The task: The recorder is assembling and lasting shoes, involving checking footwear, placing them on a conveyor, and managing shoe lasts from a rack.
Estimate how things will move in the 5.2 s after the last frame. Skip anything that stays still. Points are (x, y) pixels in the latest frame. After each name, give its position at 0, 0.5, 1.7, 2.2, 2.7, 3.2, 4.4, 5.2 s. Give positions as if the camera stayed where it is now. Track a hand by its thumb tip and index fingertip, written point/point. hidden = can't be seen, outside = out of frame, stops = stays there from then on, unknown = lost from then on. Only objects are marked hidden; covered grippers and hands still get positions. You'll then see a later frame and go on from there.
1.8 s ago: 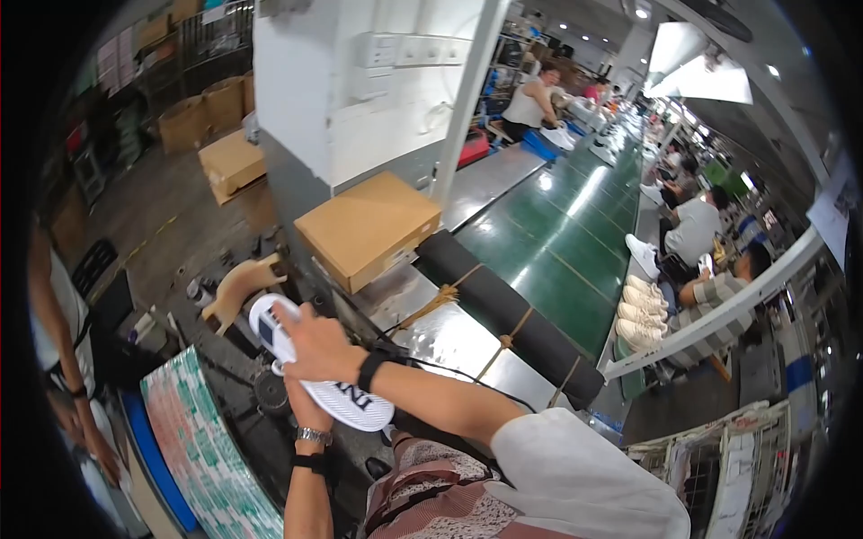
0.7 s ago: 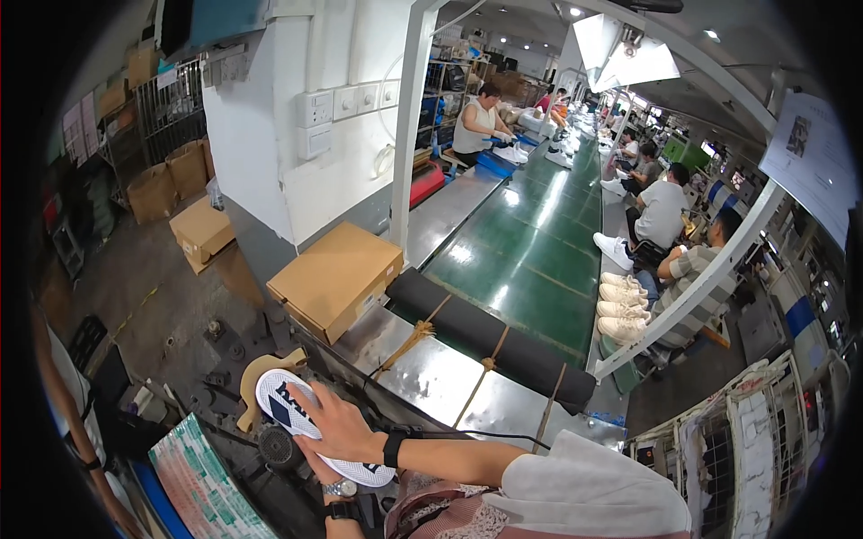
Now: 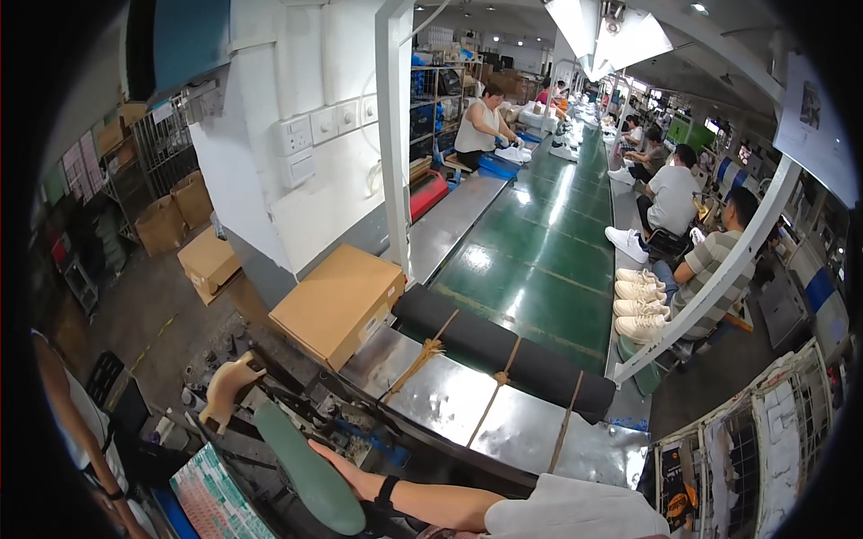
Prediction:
white sneaker with navy lining: (376, 475) (403, 474) (439, 379) (428, 382) stops
green shoe last: (307, 468) (511, 423) (553, 426) stops
white sneaker with navy lining: hidden hidden hidden hidden outside outside (374, 482) (313, 451)
green shoe last: hidden hidden hidden hidden outside outside (317, 456) hidden
left hand: outside (410, 491)/(368, 472) outside (365, 533)/(361, 535) outside outside/(270, 537) (379, 496)/(356, 461) (334, 476)/(319, 460)
right hand: (311, 441)/(295, 462) (507, 412)/(507, 407) (486, 406)/(500, 384) (474, 458)/(477, 439) (492, 447)/(484, 434) (500, 473)/(496, 461) (391, 449)/(375, 429) (303, 468)/(275, 414)

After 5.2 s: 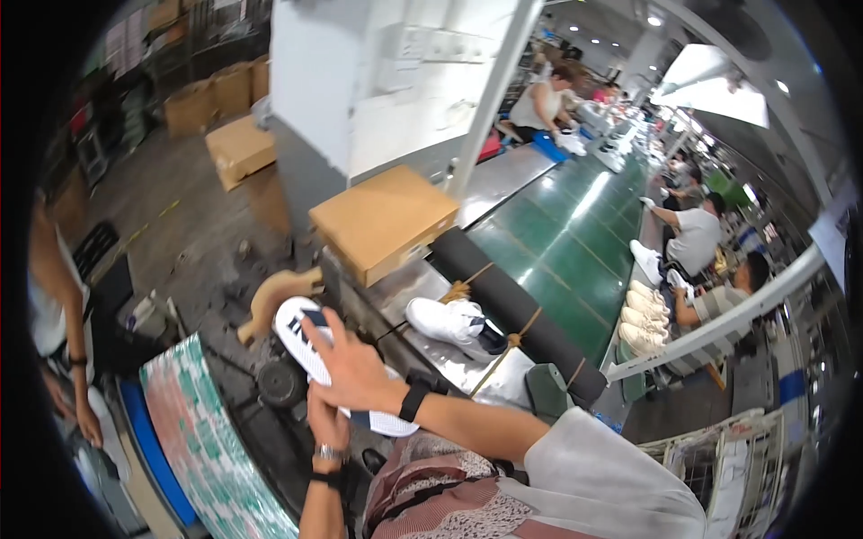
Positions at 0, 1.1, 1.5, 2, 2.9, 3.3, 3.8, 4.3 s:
white sneaker with navy lining: (456, 327) (456, 327) (456, 327) (456, 327) (495, 327) (536, 300) (565, 298) (588, 279)
white sneaker with navy lining: (340, 367) (338, 422) (384, 474) (435, 408) (508, 366) (530, 332) (549, 312) (574, 297)
green shoe last: hidden (307, 343) (310, 382) (536, 344) (579, 412) stops
left hand: (340, 398)/(329, 379) (348, 463)/(351, 449) (339, 496)/(338, 483) (426, 425)/(411, 390) (490, 368)/(503, 340) (525, 333)/(543, 318) (560, 307)/(570, 290) (573, 381)/(571, 376)
right hand: (320, 384)/(310, 318) (362, 385)/(367, 355) (304, 390)/(311, 369) (524, 386)/(557, 342) (537, 352)/(541, 339) (573, 333)/(578, 325) (594, 343)/(609, 343) (521, 388)/(526, 386)

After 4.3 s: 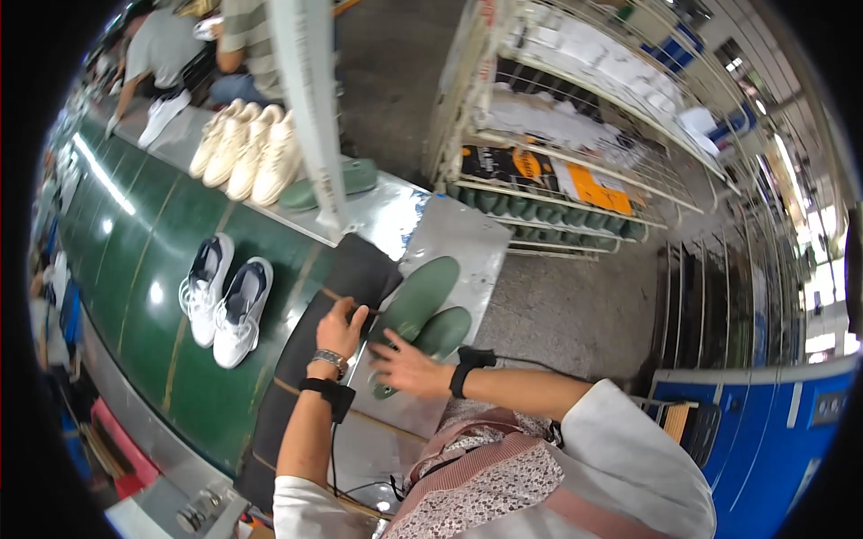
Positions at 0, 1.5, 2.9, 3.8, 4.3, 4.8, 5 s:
green shoe last: (437, 338) (611, 237) hidden hidden hidden hidden hidden
green shoe last: (415, 302) (593, 248) hidden hidden hidden hidden hidden
white sneaker with navy lining: hidden hidden outside outside outside (556, 512) outside
left hand: (362, 309)/(350, 301) (599, 258)/(573, 245) (560, 447)/(553, 457) (571, 487)/(563, 496) (576, 525)/outside (585, 487)/(577, 501) (570, 479)/(547, 498)
right hand: (395, 388)/(389, 379) (606, 247)/(619, 230) (567, 292)/(558, 288) (515, 382)/(505, 380) (529, 350)/(517, 341) (497, 364)/(490, 354) (476, 445)/(478, 429)

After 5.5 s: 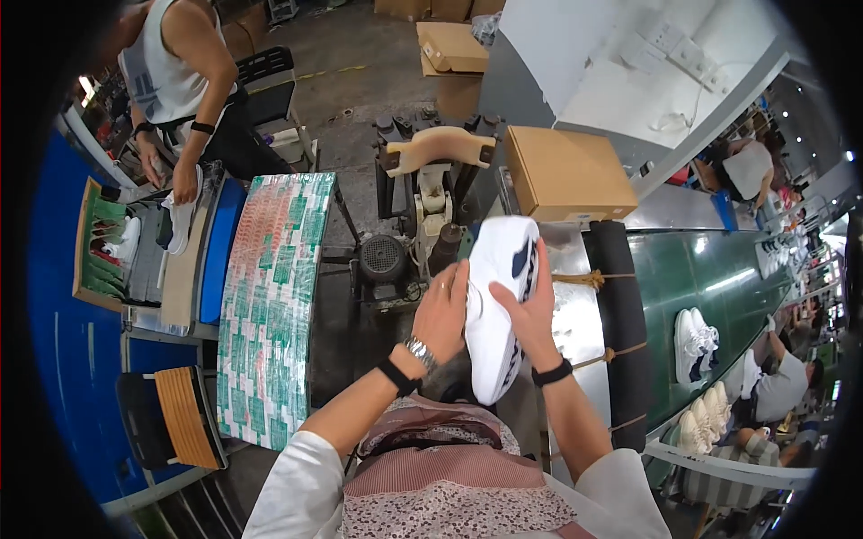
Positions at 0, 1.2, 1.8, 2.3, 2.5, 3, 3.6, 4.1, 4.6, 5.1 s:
white sneaker with navy lining: (499, 307) (495, 276) (474, 278) (453, 241) (460, 250) (468, 263) (478, 275) (466, 330) (415, 409) (544, 344)
green shoe last: (219, 280) (219, 280) (219, 280) (219, 280) (219, 280) (219, 280) (219, 280) (219, 280) (395, 272) (578, 419)
left hand: (460, 317)/(464, 263) (427, 263)/(462, 260) (428, 272)/(462, 264) (466, 269)/(497, 274) (473, 276)/(501, 280) (461, 271)/(502, 268) (454, 276)/(491, 272) (439, 343)/(452, 328) (395, 425)/(384, 389) (528, 361)/(531, 306)
right hand: (494, 286)/(537, 243) (447, 261)/(495, 225) (441, 273)/(494, 233) (469, 254)/(516, 209) (472, 266)/(519, 215) (469, 266)/(509, 232) (467, 271)/(511, 241) (524, 317)/(505, 299) (508, 260)/(465, 258) (590, 408)/(597, 409)

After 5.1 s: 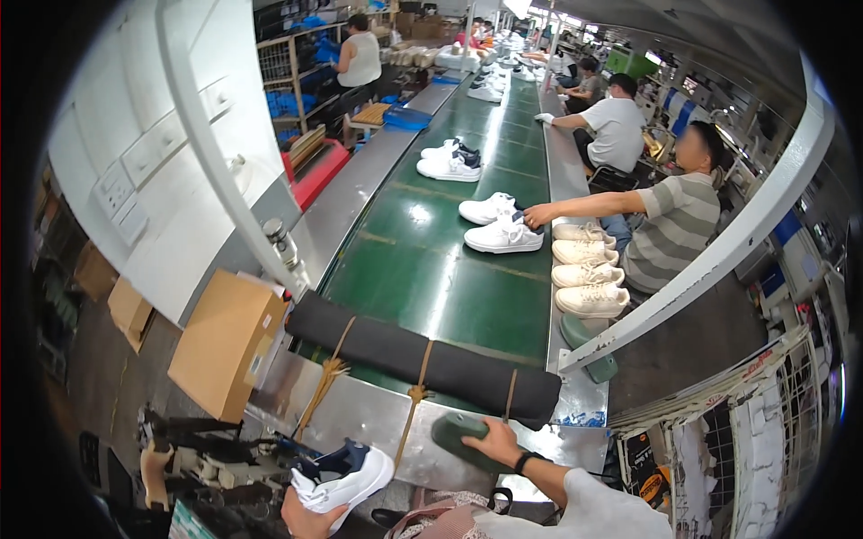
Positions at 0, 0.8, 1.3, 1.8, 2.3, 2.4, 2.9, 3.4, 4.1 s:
white sneaker with navy lining: (344, 481) (379, 472) (357, 402) (365, 395) (351, 403) stops
left hand: (348, 509)/(300, 478) (367, 491)/(344, 464) (357, 504)/(324, 491) outside outside outside outside outside/(261, 523) (267, 489)/(225, 493)
right hand: (460, 440)/(473, 422) (401, 443)/(395, 443) (396, 403)/(392, 389) (400, 384)/(394, 366) (403, 489)/(395, 473) (414, 500)/(407, 485) (376, 515)/(392, 507) (280, 523)/(263, 476) (225, 510)/(184, 466)

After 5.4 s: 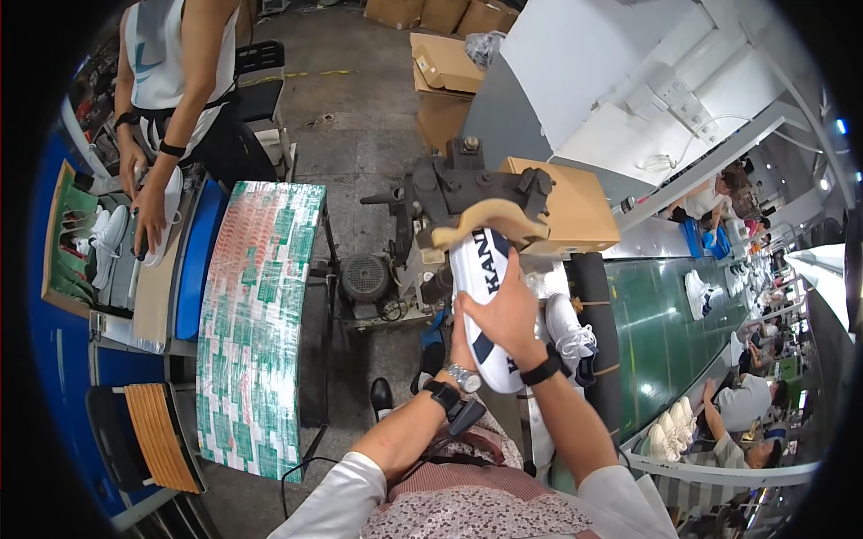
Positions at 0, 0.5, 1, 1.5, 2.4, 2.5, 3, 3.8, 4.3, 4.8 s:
white sneaker with navy lining: (488, 310) (492, 294) (487, 307) (487, 312) (483, 311) (482, 311) (483, 315) (484, 334) (428, 449) (524, 421)
left hand: (456, 301)/(490, 292) (468, 308)/(503, 300) (450, 310)/(486, 301) (448, 313)/(485, 307) (472, 324)/(501, 329) (475, 327)/(498, 330) (491, 337)/(486, 324) (480, 380)/(473, 356) (408, 468)/(402, 423) (500, 428)/(495, 396)
right hand: (468, 299)/(519, 251) (477, 310)/(514, 258) (462, 309)/(504, 275) (461, 315)/(511, 283) (451, 235)/(444, 205) (450, 235)/(438, 205) (456, 246)/(442, 213) (483, 255)/(496, 245) (454, 398)/(453, 400) (545, 407)/(532, 399)

